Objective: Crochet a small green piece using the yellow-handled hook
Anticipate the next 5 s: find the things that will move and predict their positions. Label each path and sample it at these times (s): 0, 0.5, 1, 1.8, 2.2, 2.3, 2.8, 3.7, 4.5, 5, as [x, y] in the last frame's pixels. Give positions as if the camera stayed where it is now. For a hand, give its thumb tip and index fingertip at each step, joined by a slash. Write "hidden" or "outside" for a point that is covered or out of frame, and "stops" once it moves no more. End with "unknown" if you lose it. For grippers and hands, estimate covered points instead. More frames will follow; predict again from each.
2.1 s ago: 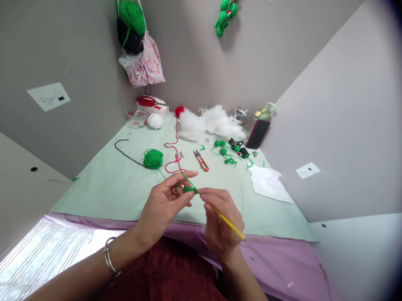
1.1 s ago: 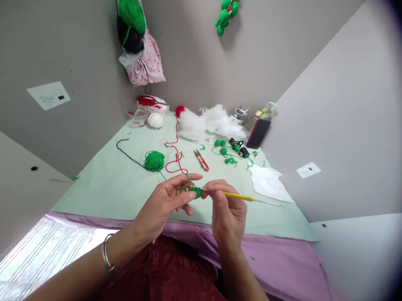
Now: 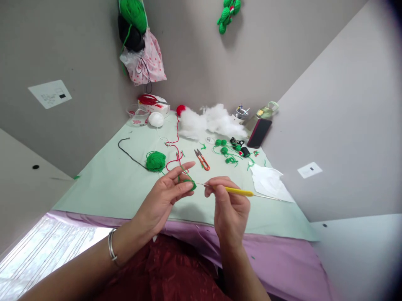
yellow-handled crochet hook: [237, 191] [229, 193] [243, 195] [245, 202] [246, 203] [247, 202] [246, 201] [249, 203] [250, 212] [237, 229]
small green crochet piece: [191, 186] [195, 192] [193, 191] [194, 193] [194, 194] [194, 194] [196, 200] [196, 195] [198, 197] [200, 195]
left hand: [197, 183]/[195, 165] [200, 186]/[201, 170] [198, 187]/[199, 173] [199, 189]/[200, 174] [198, 192]/[201, 172] [198, 192]/[201, 171] [200, 197]/[196, 160] [201, 193]/[202, 175] [201, 194]/[197, 193] [205, 194]/[200, 171]
right hand: [214, 185]/[204, 186] [210, 186]/[201, 186] [225, 186]/[215, 188] [223, 191]/[211, 194] [224, 193]/[212, 196] [224, 194]/[212, 196] [223, 196]/[211, 200] [227, 194]/[214, 199] [226, 200]/[213, 200] [213, 203]/[204, 198]

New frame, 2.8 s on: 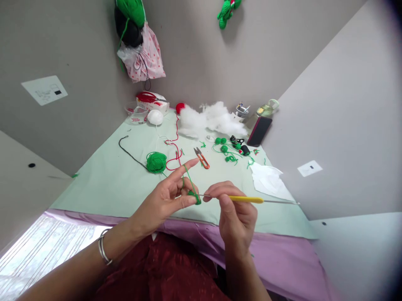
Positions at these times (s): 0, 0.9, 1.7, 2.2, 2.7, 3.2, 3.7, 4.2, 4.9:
yellow-handled crochet hook: [246, 199] [249, 201] [250, 210] [237, 228] [236, 205] [229, 222] [235, 211] [235, 195] [240, 191]
small green crochet piece: [195, 198] [195, 193] [197, 195] [199, 193] [196, 193] [195, 190] [198, 196] [197, 192] [195, 190]
left hand: [199, 195]/[195, 157] [200, 191]/[201, 173] [201, 192]/[196, 191] [204, 192]/[200, 169] [201, 192]/[195, 165] [199, 186]/[195, 167] [205, 196]/[200, 167] [202, 188]/[199, 167] [196, 189]/[197, 169]
right hand: [222, 194]/[210, 198] [226, 192]/[214, 197] [225, 198]/[212, 198] [212, 202]/[204, 196] [214, 195]/[203, 196] [211, 200]/[200, 194] [209, 197]/[197, 194] [214, 187]/[206, 188] [221, 187]/[209, 189]

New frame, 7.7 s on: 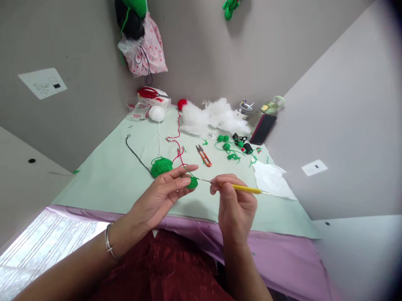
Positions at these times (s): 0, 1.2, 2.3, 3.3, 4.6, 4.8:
yellow-handled crochet hook: [244, 189] [247, 192] [241, 183] [229, 218] [207, 227] [246, 198]
left hand: [196, 180]/[199, 168] [196, 180]/[198, 165] [195, 185]/[198, 184] [194, 184]/[195, 166] [199, 185]/[196, 165] [195, 180]/[196, 163]
right hand: [221, 182]/[211, 183] [224, 184]/[212, 185] [223, 180]/[211, 184] [207, 198]/[198, 193] [200, 198]/[190, 192] [219, 188]/[208, 189]

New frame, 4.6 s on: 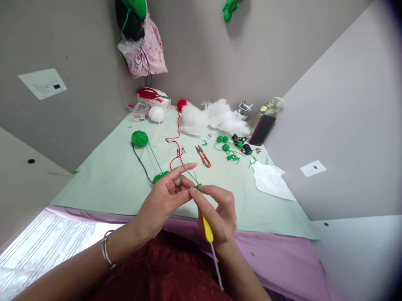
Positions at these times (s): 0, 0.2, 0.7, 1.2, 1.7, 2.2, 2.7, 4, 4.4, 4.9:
yellow-handled crochet hook: [207, 227] [246, 199] [242, 191] [240, 190] [233, 216] [236, 193] [241, 193] [218, 218] [231, 188] [230, 191]
small green crochet piece: [197, 186] [192, 184] [193, 186] [196, 188] [192, 185] [197, 188] [195, 186] [193, 187] [195, 187] [185, 182]
left hand: [199, 186]/[197, 165] [196, 180]/[196, 163] [194, 182]/[197, 165] [197, 185]/[198, 162] [196, 186]/[196, 165] [200, 185]/[200, 166] [200, 182]/[199, 167] [204, 185]/[202, 167] [199, 184]/[200, 168] [188, 182]/[190, 167]
right hand: [200, 199]/[191, 193] [220, 189]/[209, 190] [221, 184]/[210, 185] [220, 183]/[209, 183] [207, 197]/[196, 193] [214, 184]/[204, 185] [220, 186]/[211, 188] [203, 193]/[196, 187] [210, 182]/[204, 181] [209, 184]/[197, 182]

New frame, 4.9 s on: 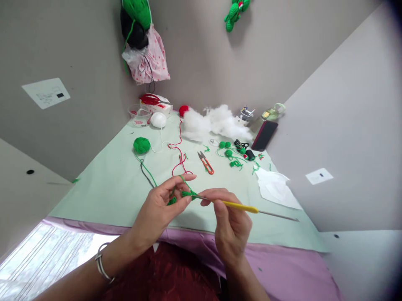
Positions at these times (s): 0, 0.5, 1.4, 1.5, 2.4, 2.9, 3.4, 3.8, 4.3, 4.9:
yellow-handled crochet hook: [239, 207] [244, 206] [223, 185] [223, 185] [225, 186] [216, 183] [214, 186] [217, 194] [224, 184] [223, 206]
left hand: [193, 196]/[195, 178] [198, 192]/[198, 176] [189, 187]/[195, 175] [189, 186]/[195, 177] [198, 189]/[202, 182] [196, 188]/[199, 184] [186, 188]/[191, 177] [189, 195]/[185, 166] [188, 192]/[187, 167] [184, 192]/[184, 174]
right hand: [216, 198]/[204, 196] [221, 197]/[210, 198] [211, 181]/[199, 181] [212, 180]/[199, 180] [215, 181]/[203, 184] [207, 179]/[194, 182] [201, 182]/[191, 184] [198, 191]/[191, 192] [214, 181]/[203, 188] [199, 200]/[189, 199]

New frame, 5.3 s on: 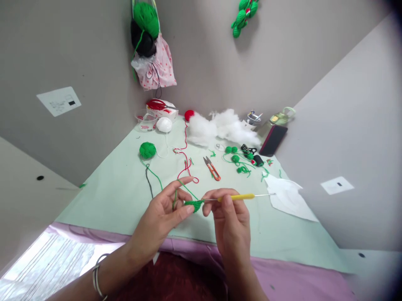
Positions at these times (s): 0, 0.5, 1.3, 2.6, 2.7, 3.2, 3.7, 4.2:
yellow-handled crochet hook: [239, 197] [240, 204] [233, 209] [242, 216] [235, 229] [228, 206] [234, 204] [234, 198]
small green crochet piece: [195, 206] [192, 204] [193, 206] [190, 203] [188, 201] [192, 204] stops
right hand: [226, 191]/[214, 198] [220, 200]/[208, 205] [210, 203]/[201, 203] [219, 207]/[206, 206] [208, 214]/[196, 209] [210, 199]/[199, 202] [215, 199]/[205, 201] [217, 196]/[206, 201]

